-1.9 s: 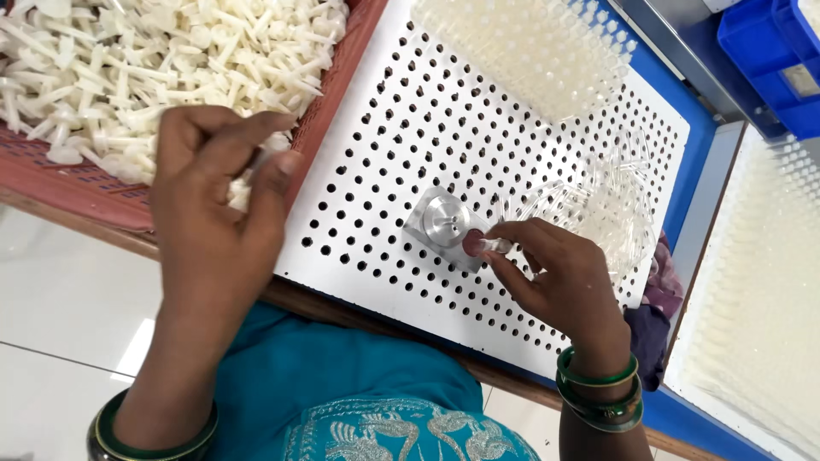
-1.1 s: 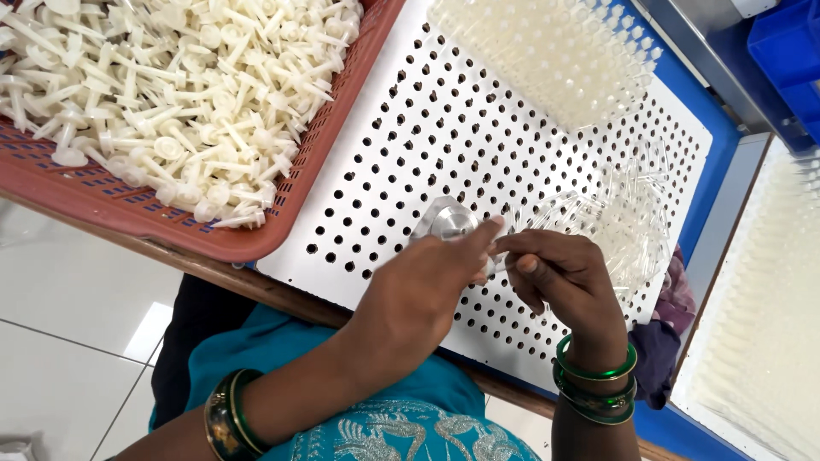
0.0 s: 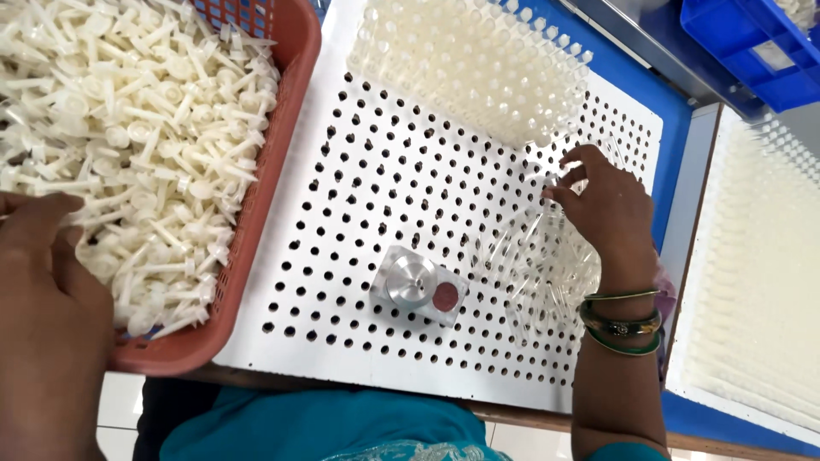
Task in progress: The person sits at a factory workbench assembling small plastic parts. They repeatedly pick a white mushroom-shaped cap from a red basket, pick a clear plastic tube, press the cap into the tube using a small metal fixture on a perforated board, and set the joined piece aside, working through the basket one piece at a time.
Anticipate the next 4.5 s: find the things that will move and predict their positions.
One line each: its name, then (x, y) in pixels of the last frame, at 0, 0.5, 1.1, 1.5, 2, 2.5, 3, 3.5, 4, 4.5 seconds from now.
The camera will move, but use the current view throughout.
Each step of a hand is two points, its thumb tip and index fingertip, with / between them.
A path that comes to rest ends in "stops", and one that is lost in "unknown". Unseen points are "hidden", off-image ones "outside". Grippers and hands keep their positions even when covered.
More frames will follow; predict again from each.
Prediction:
white mushroom-shaped plastic cap: hidden (163, 238) (393, 288) (435, 288) (457, 246) (554, 138) hidden hidden hidden hidden
clear plastic tube: hidden (468, 281) (462, 276) (459, 277) (476, 244) (580, 136) hidden hidden hidden hidden
white mushroom-shaped plastic cap: hidden hidden hidden hidden hidden hidden hidden (96, 181) (263, 263) (444, 289)
clear plastic tube: hidden hidden hidden hidden hidden hidden hidden (491, 287) (460, 283) (465, 282)
left hand: (68, 247)/(72, 226) (178, 239)/(171, 223) (386, 298)/(388, 277) (426, 298)/(425, 286) (375, 281)/(387, 260) (137, 225)/(119, 201) (164, 229)/(166, 205) (97, 207)/(83, 187) (292, 264)/(292, 220) (434, 299)/(432, 241)
right hand: (544, 195)/(568, 173) (464, 292)/(470, 271) (454, 296)/(467, 266) (471, 281)/(460, 266) (482, 261)/(464, 251) (564, 136)/(576, 126) (535, 208)/(536, 181) (495, 288)/(496, 271) (468, 302)/(470, 278) (484, 282)/(468, 268)

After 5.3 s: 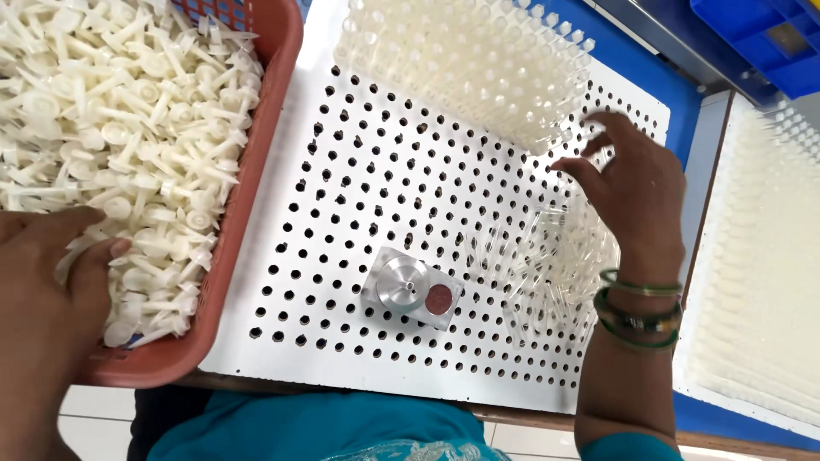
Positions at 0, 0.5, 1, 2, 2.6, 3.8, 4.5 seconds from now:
white mushroom-shaped plastic cap: hidden (52, 204) (136, 222) (381, 218) hidden hidden hidden
clear plastic tube: hidden (516, 234) (443, 288) (405, 222) hidden hidden hidden
white mushroom-shaped plastic cap: hidden hidden hidden hidden hidden (242, 279) (283, 317)
clear plastic tube: hidden hidden hidden hidden hidden (480, 343) (416, 308)
left hand: (108, 247)/(85, 228) (65, 220)/(48, 207) (153, 228)/(140, 193) (304, 281)/(274, 212) (91, 232)/(63, 191) (213, 279)/(228, 256) (293, 333)/(299, 303)
right hand: (555, 161)/(584, 134) (515, 239)/(527, 228) (440, 302)/(442, 281) (412, 226)/(396, 219) (329, 38)/(330, 14) (480, 356)/(483, 327) (412, 324)/(413, 300)

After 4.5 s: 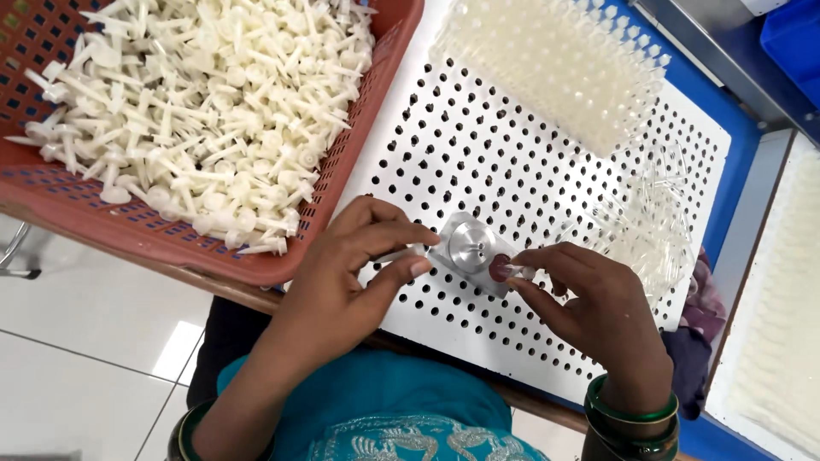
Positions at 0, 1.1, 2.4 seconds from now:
white mushroom-shaped plastic cap: (416, 251) (476, 267) hidden
left hand: (425, 266)/(431, 240) (462, 278)/(453, 209) (257, 174)/(218, 156)
right hand: (512, 286)/(515, 263) (525, 261)/(514, 250) (457, 44)/(469, 15)

